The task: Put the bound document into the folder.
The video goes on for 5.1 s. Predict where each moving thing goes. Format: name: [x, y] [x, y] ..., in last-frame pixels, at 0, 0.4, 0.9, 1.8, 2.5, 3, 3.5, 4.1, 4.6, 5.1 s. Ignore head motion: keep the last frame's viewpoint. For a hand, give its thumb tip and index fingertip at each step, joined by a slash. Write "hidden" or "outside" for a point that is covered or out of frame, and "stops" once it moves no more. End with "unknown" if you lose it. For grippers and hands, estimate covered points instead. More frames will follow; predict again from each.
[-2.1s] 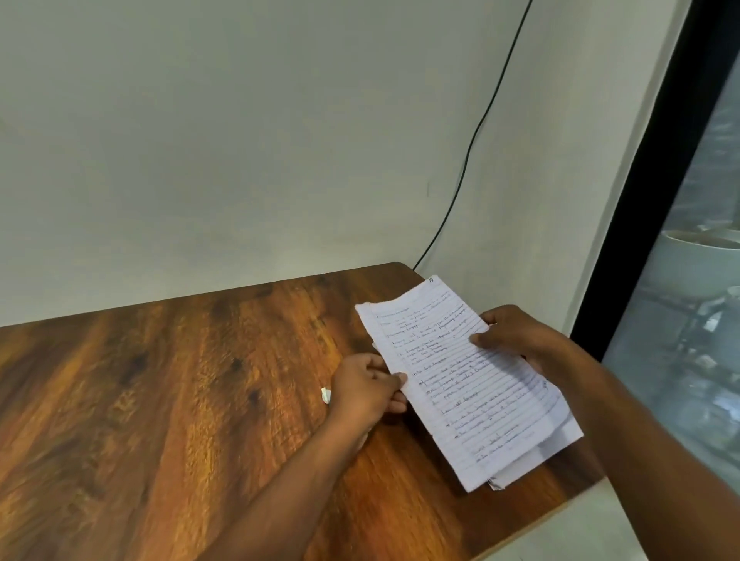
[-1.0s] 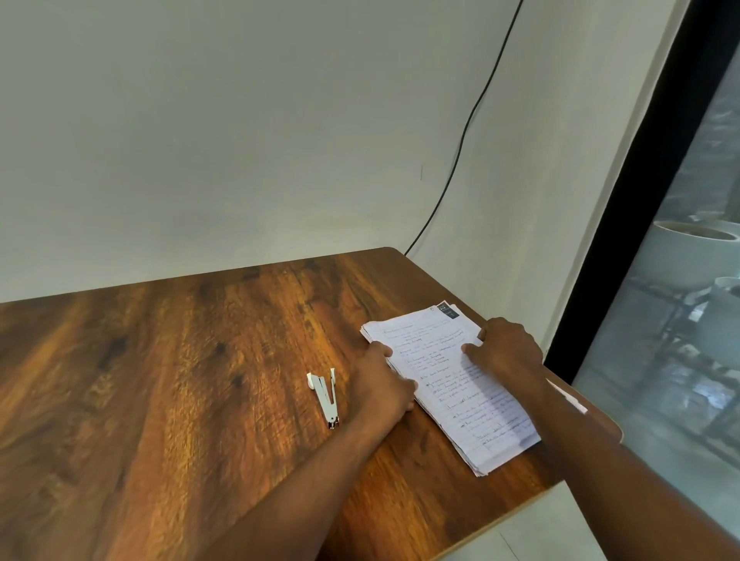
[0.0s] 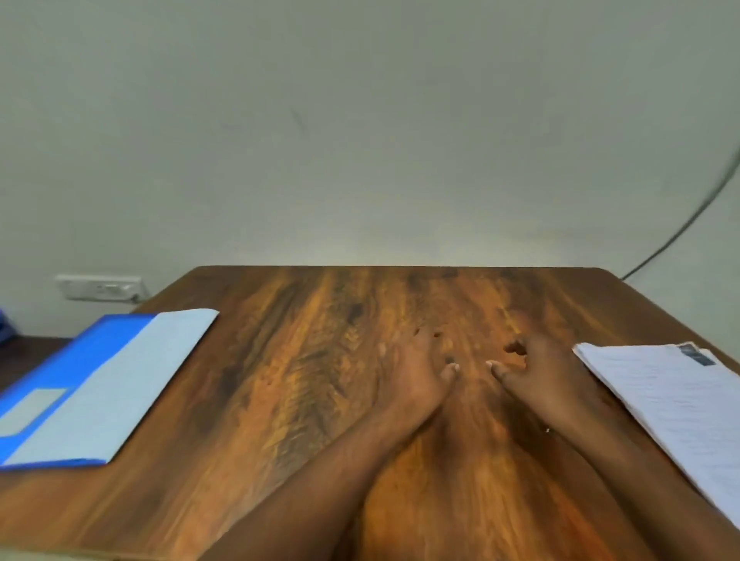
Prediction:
stack of handwritten papers: [682, 411] [682, 411] [682, 411] [682, 411] [682, 411] [682, 411] [682, 411] [682, 411] [682, 411] [724, 419]
blue plastic folder with white flap: [98, 382] [98, 382] [75, 385] [265, 362] [328, 378] stops
small white stapler: [530, 395] [530, 395] [530, 395] [530, 395] [530, 395] [530, 395] [531, 396] [544, 329] [543, 325] [547, 329]
left hand: [458, 359]/[440, 327] [266, 351]/[229, 324] [153, 382]/[133, 390] [296, 391]/[299, 391] [379, 378]/[355, 359] [382, 389]/[343, 383] [490, 396]/[453, 359] [498, 395]/[458, 367] [495, 393]/[460, 365] [639, 407]/[587, 367]
right hand: [483, 362]/[502, 349] [326, 375]/[343, 356] [261, 404]/[278, 389] [338, 377]/[347, 351] [397, 378]/[405, 360] [416, 377]/[419, 354] [515, 395]/[547, 386] [527, 331]/[551, 336] [532, 323]/[552, 332] [670, 373]/[736, 385]

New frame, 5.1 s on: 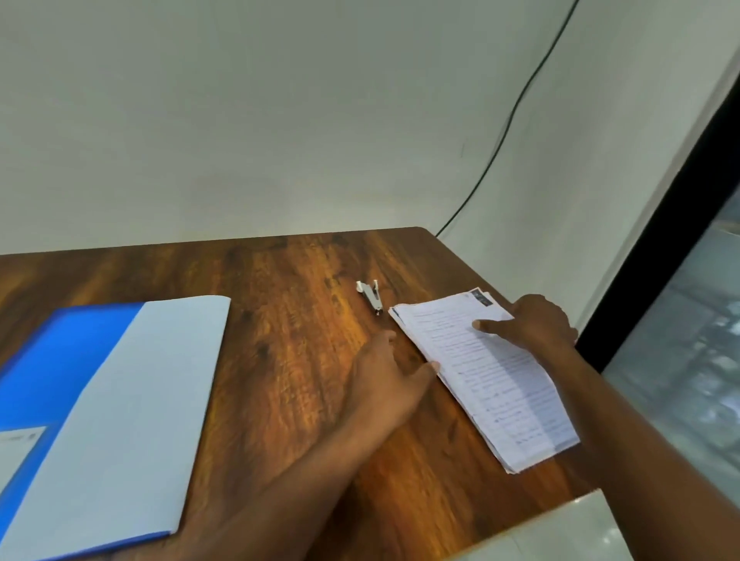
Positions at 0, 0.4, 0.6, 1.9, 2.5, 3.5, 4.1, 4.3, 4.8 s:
stack of handwritten papers: [488, 372] [500, 379] [508, 382] [315, 396] [307, 399] [305, 403] [303, 417] [304, 420] [313, 413]
left hand: [438, 363]/[400, 331] [472, 353]/[433, 324] [464, 362]/[439, 344] [248, 370]/[233, 351] [248, 364]/[230, 383] [249, 378]/[239, 364] [254, 358]/[229, 337] [248, 327]/[238, 315] [236, 341]/[242, 332]
right hand: [466, 322]/[510, 321] [486, 342]/[530, 340] [493, 350]/[535, 345] [335, 354]/[361, 338] [315, 359]/[345, 351] [292, 331]/[302, 287] [270, 321]/[260, 310] [263, 327]/[251, 315] [279, 309]/[274, 299]

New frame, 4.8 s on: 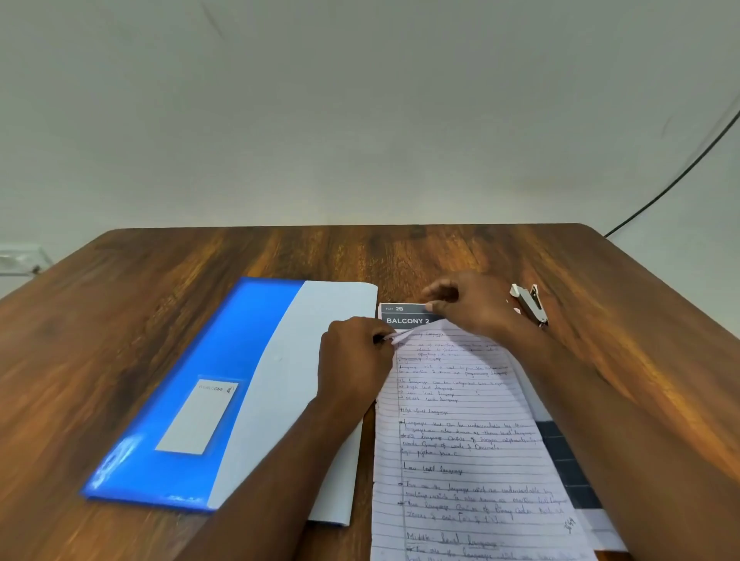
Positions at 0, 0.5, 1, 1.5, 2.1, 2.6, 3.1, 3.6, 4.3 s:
stack of handwritten papers: [472, 430] [470, 430] [467, 431] [468, 433] [465, 437] [467, 434] [460, 433] [455, 434] [447, 405]
left hand: [389, 334]/[394, 325] [392, 333]/[390, 322] [390, 337]/[389, 333] [393, 343]/[392, 338] [391, 348]/[393, 329] [389, 344]/[395, 336] [390, 340]/[388, 334] [393, 337]/[381, 338] [383, 300]/[387, 295]
right hand: [429, 306]/[423, 293] [427, 311]/[428, 302] [434, 324]/[433, 302] [440, 325]/[440, 295] [448, 335]/[444, 327] [415, 322]/[417, 308] [418, 313]/[418, 309] [416, 318]/[410, 308] [461, 271]/[508, 227]

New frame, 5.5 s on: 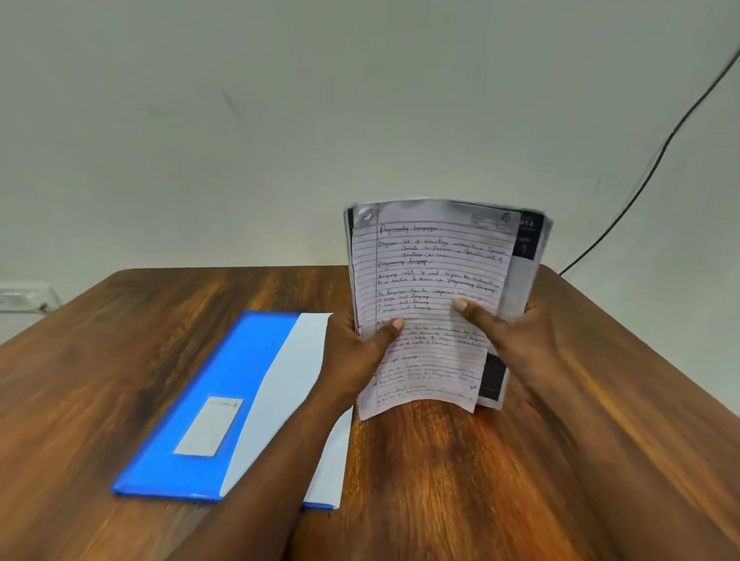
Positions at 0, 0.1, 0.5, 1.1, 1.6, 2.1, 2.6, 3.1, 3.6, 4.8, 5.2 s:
stack of handwritten papers: [435, 305] [434, 305] [432, 302] [435, 317] [431, 371] [433, 381] [433, 386] [447, 409] [440, 339] [482, 382] [476, 431]
left hand: [402, 317]/[389, 301] [402, 318]/[391, 303] [396, 324]/[393, 315] [398, 337]/[398, 327] [377, 370]/[367, 363] [312, 403]/[256, 382] [317, 365]/[265, 334] [379, 345]/[376, 335] [355, 321]/[357, 317] [396, 338]/[388, 333] [401, 360]/[398, 352]
right hand: [457, 305]/[468, 293] [455, 309]/[466, 297] [453, 324]/[461, 307] [462, 326]/[463, 307] [458, 378]/[452, 354] [457, 388]/[448, 364] [460, 393]/[450, 367] [468, 380]/[447, 363] [531, 339]/[514, 318] [580, 314]/[549, 310] [510, 393]/[477, 380]

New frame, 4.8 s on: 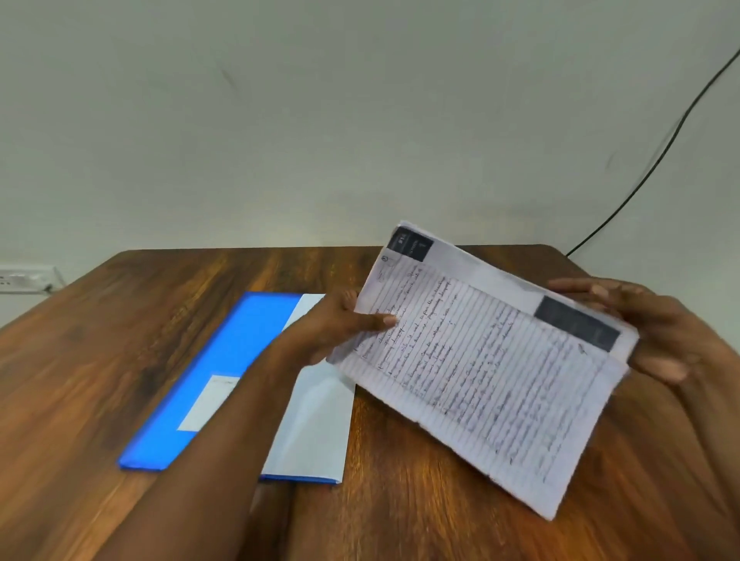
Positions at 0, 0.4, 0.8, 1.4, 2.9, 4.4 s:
stack of handwritten papers: [483, 361] [477, 409] [466, 410] [472, 400] [436, 331] [420, 367]
blue plastic folder with white flap: [260, 382] [260, 382] [260, 382] [264, 384] [279, 384] [286, 376]
left hand: [396, 317]/[389, 313] [401, 339]/[400, 331] [387, 331]/[374, 322] [333, 371]/[282, 348] [435, 427]/[415, 363] [318, 353]/[315, 373]
right hand: [586, 293]/[554, 289] [511, 372]/[479, 359] [491, 385]/[460, 366] [498, 396]/[478, 369] [465, 331]/[454, 299] [441, 356]/[435, 343]

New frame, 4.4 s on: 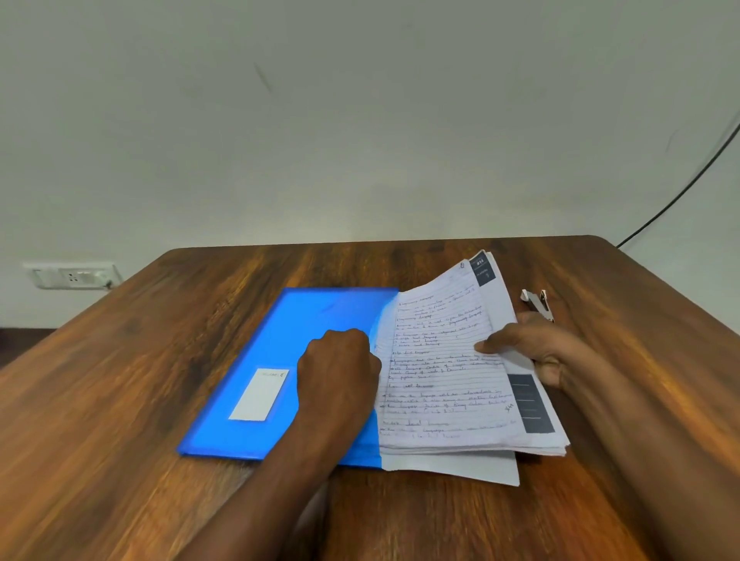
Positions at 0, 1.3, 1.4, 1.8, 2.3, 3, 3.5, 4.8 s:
stack of handwritten papers: [457, 364] [416, 365] [378, 343] [329, 367] [331, 369] [341, 382] [339, 386] [382, 391]
blue plastic folder with white flap: [324, 370] [331, 380] [332, 380] [328, 381] [328, 387] [349, 388] [349, 390] [376, 384]
left hand: [353, 348]/[351, 368] [401, 360]/[403, 367] [406, 395]/[404, 388] [401, 422]/[395, 405] [413, 379]/[402, 392] [336, 368]/[293, 347] [336, 376]/[285, 378] [391, 435]/[349, 432]
right hand: [479, 354]/[473, 339] [422, 353]/[433, 350] [414, 361]/[426, 356] [410, 361]/[401, 354] [416, 366]/[409, 363] [456, 373]/[505, 357] [472, 362]/[516, 361] [444, 323]/[466, 291]

